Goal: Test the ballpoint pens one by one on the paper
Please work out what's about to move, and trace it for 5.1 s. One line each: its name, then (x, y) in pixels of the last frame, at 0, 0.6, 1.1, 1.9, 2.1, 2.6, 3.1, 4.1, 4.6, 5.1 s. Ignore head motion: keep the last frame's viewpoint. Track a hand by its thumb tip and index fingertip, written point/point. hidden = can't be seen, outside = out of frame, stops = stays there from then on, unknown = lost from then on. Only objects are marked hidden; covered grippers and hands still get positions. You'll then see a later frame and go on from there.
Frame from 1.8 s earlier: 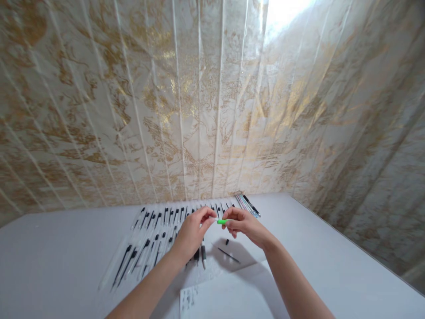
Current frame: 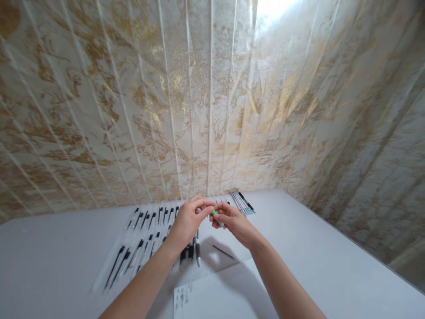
green pen: (218, 219) (220, 239) (236, 212) (240, 204) (242, 200) (220, 216) (200, 228) (194, 240) (192, 237) (189, 238)
gray pen grip section: (198, 253) hidden hidden (215, 225) (212, 226) (189, 248) (179, 245) (179, 248) (174, 246) (173, 246)
thin black ink refill: (224, 253) (226, 252) (229, 224) (225, 217) (224, 211) (199, 226) (182, 231) hidden hidden hidden
left hand: (212, 205)/(215, 207) (201, 246)/(203, 245) (202, 249)/(207, 238) (217, 230)/(221, 229) (214, 230)/(218, 229) (190, 251)/(196, 247) (181, 245)/(185, 238) (180, 248)/(189, 242) (178, 247)/(185, 244) (177, 246)/(183, 243)
right hand: (213, 216)/(213, 213) (221, 251)/(222, 247) (231, 221)/(231, 221) (230, 208)/(232, 204) (229, 205)/(231, 202) (207, 220)/(211, 217) (196, 231)/(200, 230) (192, 243)/(190, 245) (198, 241)/(198, 233) (198, 234)/(201, 234)

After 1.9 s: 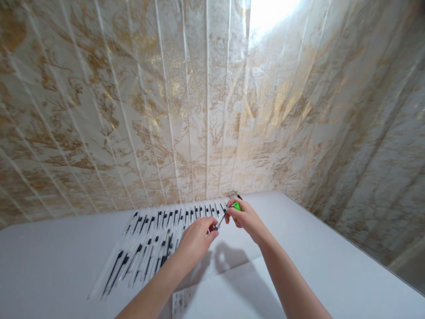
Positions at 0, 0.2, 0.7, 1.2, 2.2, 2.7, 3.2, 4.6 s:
green pen: (237, 206) (239, 203) (217, 219) (198, 231) (192, 244) (190, 241) (187, 242) (190, 244)
gray pen grip section: (213, 229) (210, 230) (184, 251) (172, 249) (173, 252) (168, 251) (167, 251) (171, 254)
thin black ink refill: (222, 220) (221, 214) (198, 230) (182, 235) hidden hidden hidden hidden
left hand: (215, 233)/(219, 232) (212, 233)/(216, 232) (188, 255)/(194, 250) (179, 249)/(183, 242) (178, 252)/(187, 246) (176, 251)/(183, 248) (175, 250)/(181, 247) (179, 255)/(183, 253)
right hand: (228, 211)/(229, 207) (227, 208)/(228, 205) (205, 223)/(209, 220) (194, 235)/(197, 233) (190, 247)/(188, 249) (196, 245)/(196, 237) (196, 238)/(199, 237) (197, 241)/(196, 240)

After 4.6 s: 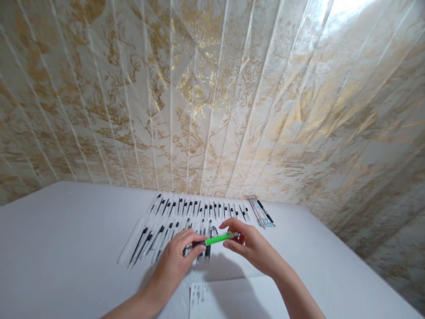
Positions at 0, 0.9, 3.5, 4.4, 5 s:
green pen: (215, 239) (219, 235) (247, 272) stops
gray pen grip section: (198, 244) (205, 240) (231, 269) stops
white paper sheet with scribbles: (240, 300) (240, 300) (273, 296) (277, 303) (277, 303)
left hand: (203, 246)/(206, 246) (201, 242)/(202, 245) (211, 313)/(222, 300) stops
right hand: (224, 239)/(222, 237) (230, 236)/(229, 234) (223, 266)/(229, 275) (223, 269)/(228, 279) (222, 270)/(228, 280)

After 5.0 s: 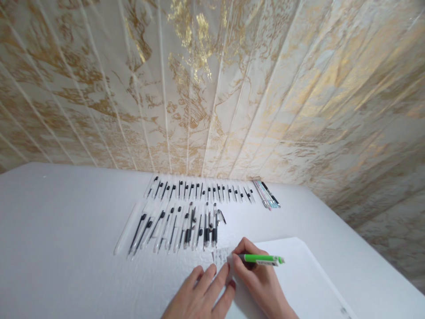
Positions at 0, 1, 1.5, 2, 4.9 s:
green pen: (256, 259) (256, 260) (265, 256) (283, 315) (269, 190)
gray pen grip section: (240, 257) (240, 258) (245, 246) hidden (275, 199)
left hand: (225, 300)/(231, 283) (226, 299)/(232, 283) (224, 303)/(231, 284) outside/(288, 304) unknown
right hand: (232, 256)/(238, 266) (233, 257)/(240, 268) (241, 246)/(240, 248) unknown

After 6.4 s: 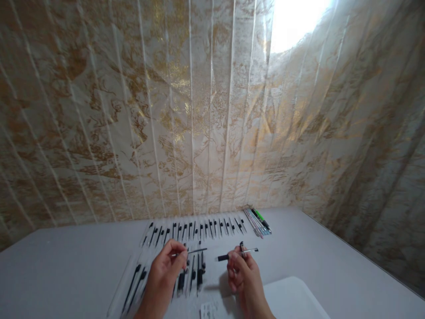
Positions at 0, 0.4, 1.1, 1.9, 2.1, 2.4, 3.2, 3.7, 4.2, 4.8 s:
clear pen with black grip: (236, 254) (240, 252) (235, 256) (256, 233) (246, 234) (240, 237) (234, 240) (233, 238) stops
left hand: (188, 250)/(184, 257) (183, 251)/(180, 261) (188, 251)/(183, 260) (236, 261)/(238, 260) (215, 230)/(214, 227) (212, 226)/(210, 223) (211, 234)/(210, 232) (212, 236)/(211, 234) (211, 233)/(209, 230) (211, 232)/(209, 230)
right hand: (234, 250)/(236, 254) (240, 248)/(240, 255) (233, 253)/(234, 261) (259, 230)/(257, 228) (249, 237)/(250, 236) (243, 240)/(244, 239) (240, 237)/(238, 242) (241, 238)/(241, 241) (241, 236)/(239, 236) (242, 234)/(245, 249)

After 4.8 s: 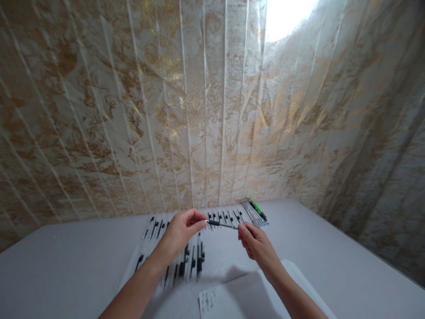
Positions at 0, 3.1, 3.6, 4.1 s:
clear pen with black grip: (229, 227) (247, 299) (245, 300) (250, 282)
right hand: (238, 224)/(241, 238) (216, 302)/(223, 312) (216, 304)/(223, 314) (225, 277)/(226, 280)

